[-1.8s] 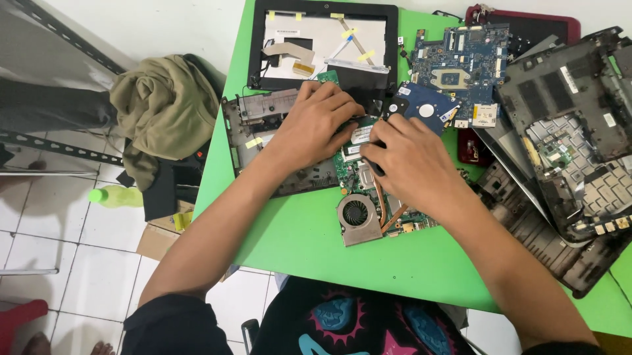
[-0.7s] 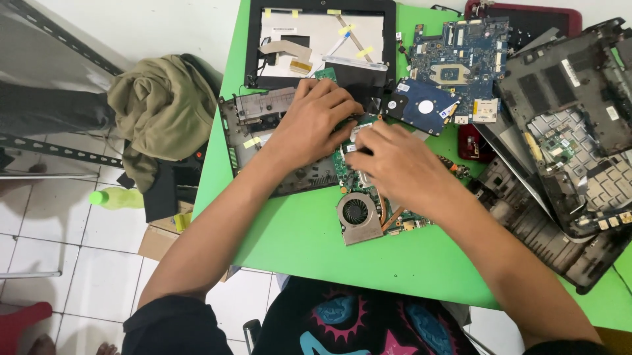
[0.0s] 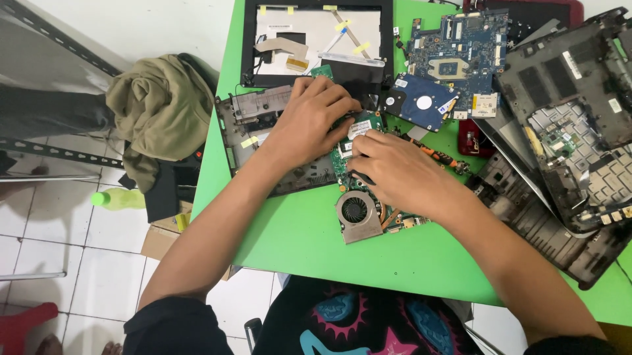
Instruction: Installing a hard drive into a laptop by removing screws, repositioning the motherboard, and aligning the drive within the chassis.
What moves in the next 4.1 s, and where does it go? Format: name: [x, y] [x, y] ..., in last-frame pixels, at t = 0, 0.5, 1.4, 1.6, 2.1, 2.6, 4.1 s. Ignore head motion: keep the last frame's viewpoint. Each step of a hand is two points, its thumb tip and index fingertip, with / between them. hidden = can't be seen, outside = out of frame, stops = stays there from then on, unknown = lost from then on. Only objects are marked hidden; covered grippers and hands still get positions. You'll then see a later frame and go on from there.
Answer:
small black pad: [362, 177] [354, 177] [387, 157] [392, 157] [394, 151] [397, 163] [394, 142]
right hand: [359, 176]/[361, 172] [353, 174]/[352, 168] [380, 156]/[382, 148] [385, 159]/[388, 156] [395, 152]/[392, 152] [397, 172]/[393, 166] [393, 140]/[396, 134]

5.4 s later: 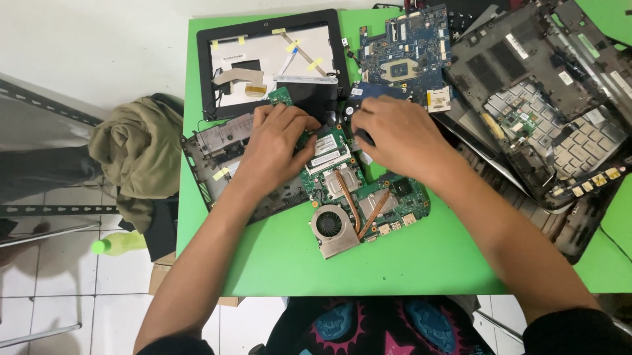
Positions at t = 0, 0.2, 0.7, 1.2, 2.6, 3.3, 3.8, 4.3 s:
green motherboard with cooling fan: [338, 181] [341, 189] [347, 196] [351, 205] [352, 207] stops
small black pad: [364, 137] [375, 144] [366, 146] [373, 154] [365, 157] [340, 159] [345, 164] [335, 177]
left hand: [315, 135]/[316, 129] [322, 141]/[318, 136] [332, 147]/[327, 142] [337, 157]/[333, 151] [338, 159]/[334, 154] [313, 141]/[316, 133] [314, 142]/[315, 136] [313, 142]/[313, 138]
right hand: [359, 138]/[360, 132] [368, 148]/[366, 143] [358, 152]/[354, 144] [365, 162]/[364, 152] [362, 163]/[357, 158] [337, 156]/[336, 151] [344, 162]/[340, 157] [339, 172]/[332, 165]

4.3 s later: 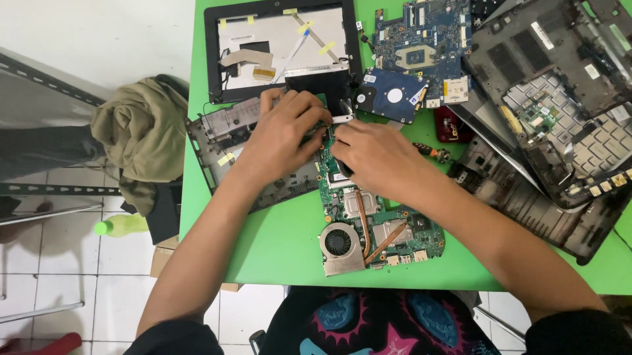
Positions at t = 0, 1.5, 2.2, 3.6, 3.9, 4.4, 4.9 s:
small black pad: [344, 167] [355, 173] [356, 177] [345, 186] [325, 183] [333, 163] [328, 149]
right hand: [348, 162]/[341, 154] [377, 167]/[361, 167] [373, 176]/[357, 168] [342, 186]/[334, 175] [326, 189]/[324, 190] [347, 177]/[339, 177] [317, 147]/[318, 141]

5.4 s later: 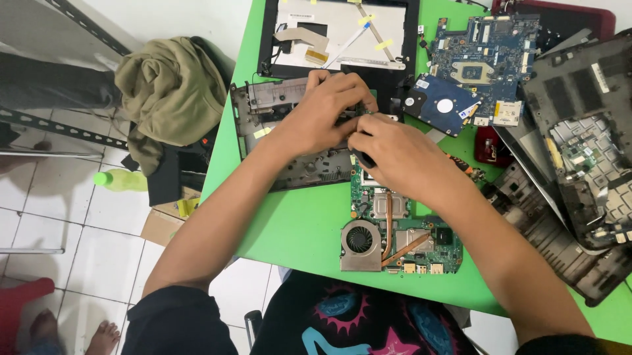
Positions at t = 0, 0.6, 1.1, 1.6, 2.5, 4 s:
small black pad: [364, 159] [372, 163] [398, 142] [386, 151] [388, 151] [378, 149]
left hand: [367, 120]/[368, 110] [371, 121]/[368, 114] [355, 151]/[343, 144] [357, 151]/[355, 155] [356, 142]/[357, 144] [363, 115]/[371, 105]
right hand: [357, 156]/[360, 152] [375, 164]/[366, 162] [398, 147]/[395, 137] [386, 159]/[380, 148] [388, 160]/[384, 147] [375, 154]/[372, 146]

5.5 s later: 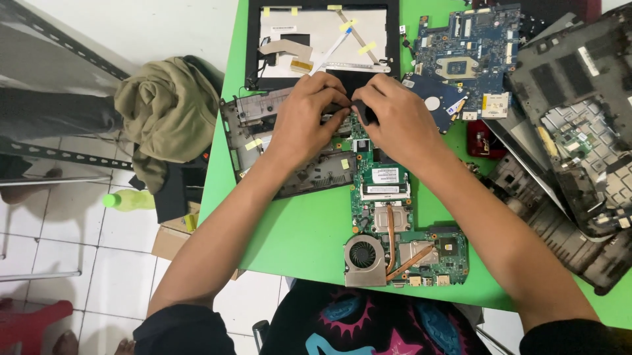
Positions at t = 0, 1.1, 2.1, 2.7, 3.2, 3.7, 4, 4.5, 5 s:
small black pad: [365, 113] [364, 124] [380, 134] [377, 129] [376, 136] [372, 134] [375, 140] [378, 137] [378, 134]
left hand: [347, 110]/[344, 108] [341, 113]/[350, 98] [350, 106]/[358, 106] [361, 144]/[354, 109] [363, 143]/[358, 109] [359, 141]/[360, 110] [361, 140]/[361, 108] [360, 141]/[358, 110] [356, 146]/[360, 110]
right hand: [359, 105]/[356, 99] [355, 117]/[355, 110] [366, 121]/[363, 118] [364, 117]/[361, 114] [365, 126]/[362, 124] [364, 125]/[361, 121] [361, 133]/[359, 127] [364, 127]/[362, 122] [367, 124]/[366, 116]

